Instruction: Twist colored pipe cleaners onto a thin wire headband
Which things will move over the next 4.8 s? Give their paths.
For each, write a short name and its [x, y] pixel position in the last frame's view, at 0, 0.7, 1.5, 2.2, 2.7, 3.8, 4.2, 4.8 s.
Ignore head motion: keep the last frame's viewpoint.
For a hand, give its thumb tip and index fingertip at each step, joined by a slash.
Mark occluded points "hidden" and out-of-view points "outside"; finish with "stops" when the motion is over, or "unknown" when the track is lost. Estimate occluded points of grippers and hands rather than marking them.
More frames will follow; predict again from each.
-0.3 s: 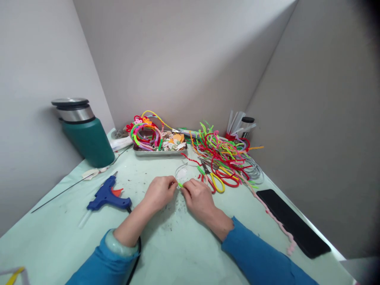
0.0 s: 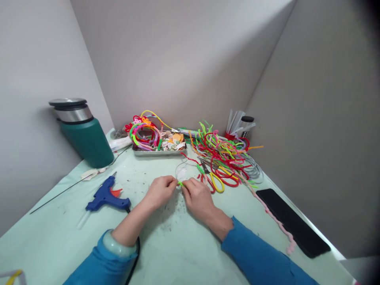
thin wire headband: [188, 173] [186, 170] [184, 169] [185, 167] [184, 167] [185, 165] [186, 168] [185, 170]
lime green pipe cleaner: [180, 184] [184, 181] [182, 180] [181, 178] [180, 177] [173, 193] [173, 192] [180, 183]
left hand: [177, 182]/[177, 190] [184, 181]/[183, 181] [178, 180]/[180, 180] [179, 180]/[181, 176] [178, 177]/[179, 175] [181, 187]/[181, 182] [181, 184]/[178, 188] [179, 183]/[177, 188]

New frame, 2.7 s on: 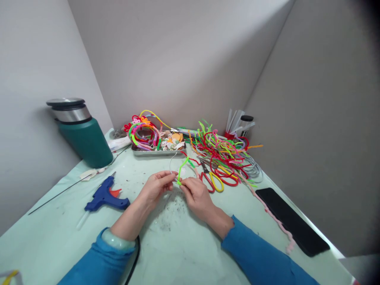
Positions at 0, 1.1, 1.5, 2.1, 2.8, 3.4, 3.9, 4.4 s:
lime green pipe cleaner: [179, 177] [173, 192] [173, 191] [180, 182] [181, 180] [179, 183] [179, 181] [180, 180]
left hand: [177, 176]/[178, 175] [181, 186]/[180, 181] [181, 183]/[178, 187] [179, 182]/[177, 187] [177, 179]/[178, 182] [180, 180]/[180, 179] [181, 181]/[179, 176] [179, 178]/[178, 184]

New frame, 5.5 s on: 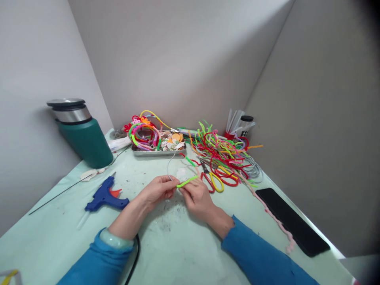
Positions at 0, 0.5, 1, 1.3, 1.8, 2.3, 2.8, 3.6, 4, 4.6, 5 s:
lime green pipe cleaner: [183, 184] [178, 192] [174, 191] [173, 190] [177, 185] [177, 186] [179, 183] [178, 182] [178, 184] [179, 183] [178, 180]

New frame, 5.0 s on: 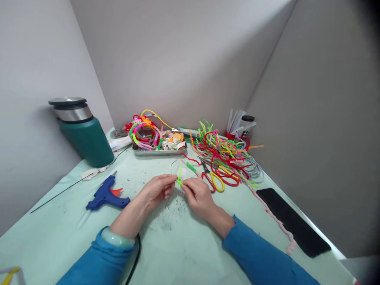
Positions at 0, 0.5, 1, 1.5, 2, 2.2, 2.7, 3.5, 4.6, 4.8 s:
lime green pipe cleaner: [179, 179] [178, 178] [177, 182] [176, 189] [175, 186] [177, 186] [179, 184] [182, 185] [179, 181] [179, 182]
left hand: [179, 176]/[173, 183] [177, 175]/[172, 184] [179, 181]/[176, 184] [180, 187]/[180, 181] [179, 184]/[180, 179] [181, 186]/[180, 183] [181, 185]/[179, 187] [182, 188]/[182, 188] [182, 182]/[180, 181] [181, 180]/[177, 183]
right hand: [184, 187]/[182, 189] [183, 189]/[180, 191] [183, 189]/[181, 192] [183, 188]/[181, 191] [184, 188]/[182, 190] [184, 187]/[182, 189] [184, 186]/[184, 190] [184, 186]/[187, 194] stops

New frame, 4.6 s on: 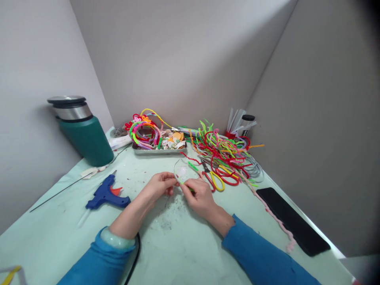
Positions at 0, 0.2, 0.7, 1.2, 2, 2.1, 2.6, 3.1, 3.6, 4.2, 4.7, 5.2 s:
lime green pipe cleaner: [179, 180] [179, 181] [184, 179] [182, 182] [177, 195] [175, 195] [178, 189] [179, 188] [181, 186] stops
left hand: [182, 181]/[180, 181] [182, 180]/[177, 182] [183, 184]/[182, 183] [183, 181]/[179, 186] [185, 186]/[181, 187] [184, 186]/[181, 186] [181, 189]/[184, 185] [183, 188]/[183, 188] [183, 187]/[181, 189] [183, 189]/[182, 188] [181, 185]/[180, 187] [182, 184]/[182, 184]

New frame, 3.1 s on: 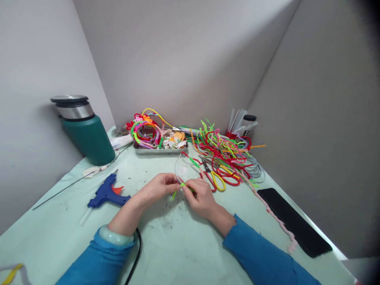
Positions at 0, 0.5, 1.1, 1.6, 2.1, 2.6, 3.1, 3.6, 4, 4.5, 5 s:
left hand: [183, 188]/[184, 187] [183, 187]/[182, 188] [184, 188]/[183, 188] [182, 185]/[180, 187] [182, 184]/[183, 184] [182, 184]/[180, 186] [181, 185]/[183, 184] [182, 179]/[178, 185] [184, 183]/[178, 189] [182, 188]/[185, 186] [184, 184]/[182, 187]
right hand: [185, 188]/[188, 195] [186, 187]/[190, 196] [185, 187]/[190, 197] [185, 187]/[189, 196] [185, 187]/[188, 196] [183, 188]/[186, 197] [182, 189]/[186, 197] [181, 191]/[182, 197] [181, 195]/[183, 199] [184, 190]/[186, 195] [186, 187]/[190, 196]

